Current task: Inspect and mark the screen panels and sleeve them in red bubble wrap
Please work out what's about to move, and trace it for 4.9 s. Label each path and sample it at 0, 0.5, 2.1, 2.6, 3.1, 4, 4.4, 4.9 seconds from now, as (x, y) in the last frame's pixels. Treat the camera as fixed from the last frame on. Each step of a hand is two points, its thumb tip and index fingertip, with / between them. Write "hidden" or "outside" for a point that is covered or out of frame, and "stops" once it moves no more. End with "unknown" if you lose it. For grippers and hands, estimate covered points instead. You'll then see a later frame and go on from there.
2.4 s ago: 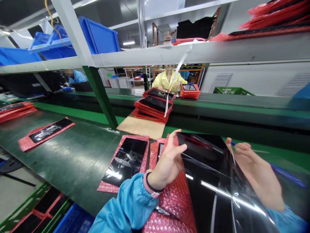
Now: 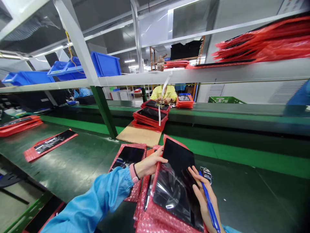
blue marker pen: (210, 203) (228, 199) hidden hidden (238, 175) (225, 188) (226, 183) (218, 178)
black screen panel with clear film: (177, 183) (125, 168) (117, 162) stops
black screen panel with clear film: hidden (169, 184) (171, 183) (171, 166) (165, 155) (165, 152) (165, 153) (165, 149)
red bubble wrap sleeve: (174, 191) (124, 172) (116, 163) stops
left hand: (168, 164)/(170, 145) (120, 158)/(126, 149) (162, 169)/(164, 162) (157, 150)/(159, 144) (148, 140)/(149, 133) (145, 139)/(145, 134) (146, 140)/(146, 133) (148, 138)/(148, 132)
right hand: (195, 184)/(193, 177) (201, 174)/(192, 174) unknown

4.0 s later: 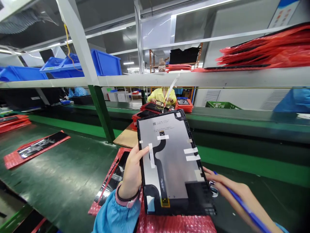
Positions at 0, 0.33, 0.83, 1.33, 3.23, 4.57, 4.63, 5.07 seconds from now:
blue marker pen: (244, 206) (253, 205) (240, 197) (230, 192) hidden (246, 204) (247, 206) (255, 207)
black screen panel with clear film: (172, 162) (174, 164) (173, 158) (178, 160) (200, 160) (167, 155) (168, 155) (170, 162)
left hand: (150, 146)/(149, 140) (152, 148)/(150, 140) (154, 145)/(153, 138) (160, 148)/(161, 140) (154, 141)/(154, 141) (130, 138)/(131, 141) (130, 138)/(131, 141) (134, 140)/(134, 145)
right hand: (212, 184)/(200, 176) (205, 176)/(201, 178) (200, 170)/(198, 175) (199, 161)/(202, 170) unknown

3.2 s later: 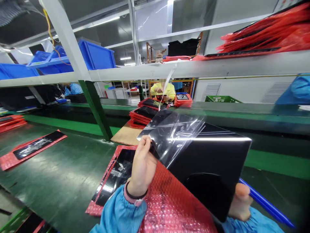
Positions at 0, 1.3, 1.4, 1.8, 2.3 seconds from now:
blue marker pen: hidden (251, 208) (253, 210) (261, 209) (227, 207)
black screen panel with clear film: (199, 159) (163, 154) (164, 154) (166, 161) (174, 173)
left hand: (149, 138)/(149, 138) (123, 136)/(125, 139) (123, 136)/(124, 139) (128, 138)/(128, 143) (137, 145)/(148, 149)

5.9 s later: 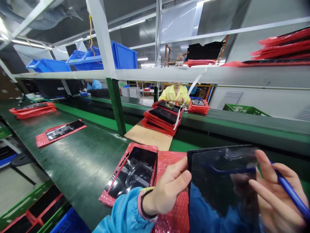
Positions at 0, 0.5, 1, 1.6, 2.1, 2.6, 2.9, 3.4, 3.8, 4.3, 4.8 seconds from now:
blue marker pen: (283, 184) (286, 215) (258, 213) outside outside outside outside outside outside outside outside
black screen panel with clear film: (224, 194) (209, 201) (184, 200) (186, 204) (182, 203) (134, 173) (130, 174) (136, 173) stops
black screen panel with clear film: hidden hidden hidden hidden (185, 214) (185, 214) (185, 214) (185, 214) (185, 214) (187, 211) (198, 193)
red bubble wrap sleeve: (174, 201) (174, 201) (174, 201) (198, 222) (194, 228) (134, 179) (131, 178) (139, 178) stops
left hand: (190, 170)/(200, 157) (187, 158)/(183, 142) (173, 162)/(172, 157) (162, 175)/(158, 173) (172, 174)/(167, 165) (131, 162)/(136, 148) (127, 162)/(131, 152) (156, 182)/(158, 174) (164, 189)/(163, 177) (175, 183)/(171, 175) (187, 174)/(186, 162)
right hand: (249, 177)/(272, 166) (239, 175)/(245, 165) (236, 193)/(231, 189) (218, 208)/(212, 197) (207, 210)/(200, 200) (224, 208)/(214, 198) (226, 204)/(208, 194) (195, 220)/outside (196, 224)/outside (197, 212)/(206, 226) (278, 196)/(254, 183)

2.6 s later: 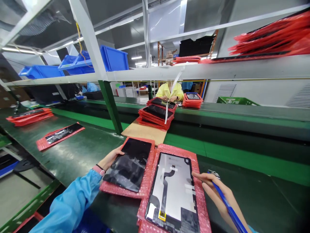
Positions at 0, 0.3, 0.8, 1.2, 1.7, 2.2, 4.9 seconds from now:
blue marker pen: (229, 207) (226, 205) (211, 204) (206, 203) (210, 200) (263, 197) hidden
black screen panel with clear film: (173, 192) (173, 192) (173, 192) (173, 192) (174, 189) (180, 172) (202, 151)
red bubble wrap sleeve: (129, 168) (126, 168) (129, 161) stops
left hand: (126, 155)/(132, 143) (123, 156)/(128, 147) (149, 168)/(150, 163) (155, 173)/(155, 165) (163, 167)/(161, 161) (171, 157)/(171, 148) (162, 131)/(163, 133)
right hand: (202, 182)/(196, 176) (203, 178)/(191, 173) (181, 195)/(193, 206) (182, 198)/(193, 207) (181, 188)/(190, 198) (237, 165)/(223, 159) unknown

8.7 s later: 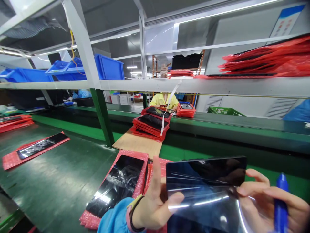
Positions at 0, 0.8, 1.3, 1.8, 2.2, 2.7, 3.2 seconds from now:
blue marker pen: (281, 204) (248, 187) (238, 174) (243, 180) (247, 186) (238, 190) (230, 202)
black screen panel with clear film: (207, 199) (199, 194) (200, 195) (198, 196) (198, 195) (194, 210) (171, 214)
left hand: (179, 199)/(155, 151) (176, 190)/(171, 149) (166, 157)/(164, 140) (166, 157)/(164, 141) (165, 160)/(165, 142) (176, 176)/(162, 146) (163, 174)/(163, 165)
right hand: (234, 189)/(264, 193) (217, 171)/(230, 165) (223, 165)/(228, 162) unknown

